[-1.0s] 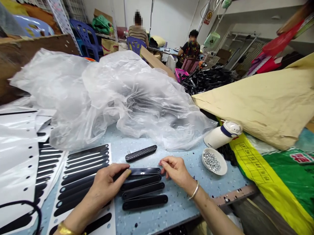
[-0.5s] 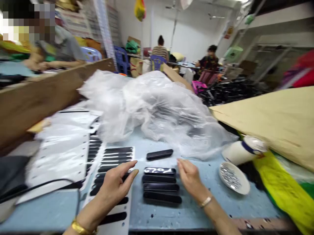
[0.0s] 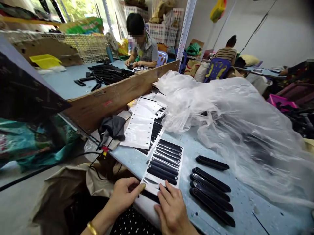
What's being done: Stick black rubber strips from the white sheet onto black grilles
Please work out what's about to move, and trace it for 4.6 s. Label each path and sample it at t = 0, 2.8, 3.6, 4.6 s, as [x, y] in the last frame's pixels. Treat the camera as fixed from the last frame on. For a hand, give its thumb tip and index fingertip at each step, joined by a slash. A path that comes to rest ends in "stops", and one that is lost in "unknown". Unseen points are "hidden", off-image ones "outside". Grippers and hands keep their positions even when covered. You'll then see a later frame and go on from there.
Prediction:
black rubber strip: [150, 195] [199, 172] [203, 167] [200, 168]
left hand: [146, 183]/[141, 192] [203, 157]/[197, 162] [198, 157]/[201, 155] [201, 155]/[203, 156]
right hand: [160, 202]/[156, 193] [214, 172]/[211, 166] [225, 167]/[224, 164] [218, 163]/[216, 162]

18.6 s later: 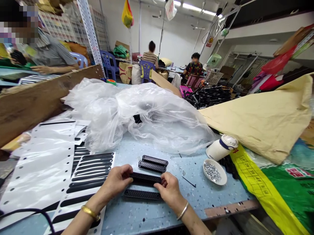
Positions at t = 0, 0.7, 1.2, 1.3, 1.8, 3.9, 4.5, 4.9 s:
black mesh grille: [142, 195] [142, 195] [142, 195] [142, 189] [149, 175] hidden hidden [148, 184]
large translucent plastic bag: [137, 116] [137, 116] [137, 116] [137, 116] [137, 116] [136, 102] [139, 108] [139, 108]
thin black plastic stick: [189, 182] [189, 182] [189, 182] [189, 182] [189, 182] hidden [158, 132] [163, 136]
left hand: [131, 179]/[133, 177] [140, 170]/[138, 173] [121, 200]/[130, 188] [124, 197]/[131, 191] [133, 179]/[136, 179] [141, 119]/[143, 118] [157, 132]/[157, 129] [164, 138]/[164, 138]
right hand: [157, 184]/[159, 184] [161, 181]/[160, 179] [164, 197]/[162, 189] [163, 201]/[160, 192] [163, 186]/[161, 184] [155, 110]/[158, 108] [158, 164]/[159, 161] [178, 157]/[176, 161]

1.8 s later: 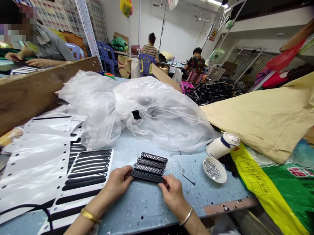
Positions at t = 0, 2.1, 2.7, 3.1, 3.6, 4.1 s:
large translucent plastic bag: [136, 112] [134, 97] [137, 103] stops
thin black plastic stick: [188, 179] hidden [157, 129] [162, 133] [203, 177] [198, 180]
left hand: [130, 177]/[133, 177] [140, 115]/[142, 114] [156, 128]/[155, 125] [163, 135]/[163, 135] [196, 176]/[196, 173] [132, 157]/[134, 150]
right hand: [161, 184]/[160, 181] [155, 106]/[157, 103] [157, 161]/[158, 158] [177, 155]/[175, 159] [224, 169]/[220, 174] [205, 178]/[202, 178]

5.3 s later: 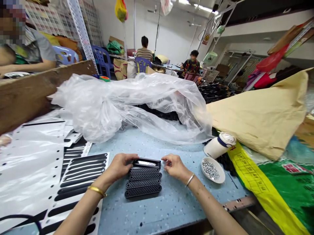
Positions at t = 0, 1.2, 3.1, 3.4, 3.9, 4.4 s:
black mesh grille: [145, 170] [144, 172] [146, 177] stops
black mesh grille: [145, 176] [144, 178] [146, 184] stops
black mesh grille: [147, 163] [144, 166] [145, 171] stops
pinch of small metal washers: hidden hidden [197, 165] [147, 178] stops
right hand: [166, 167]/[160, 162] [160, 158]/[154, 163] [191, 163]/[190, 166] [149, 182]/[144, 184] [156, 172]/[151, 173] [153, 172]/[146, 172]

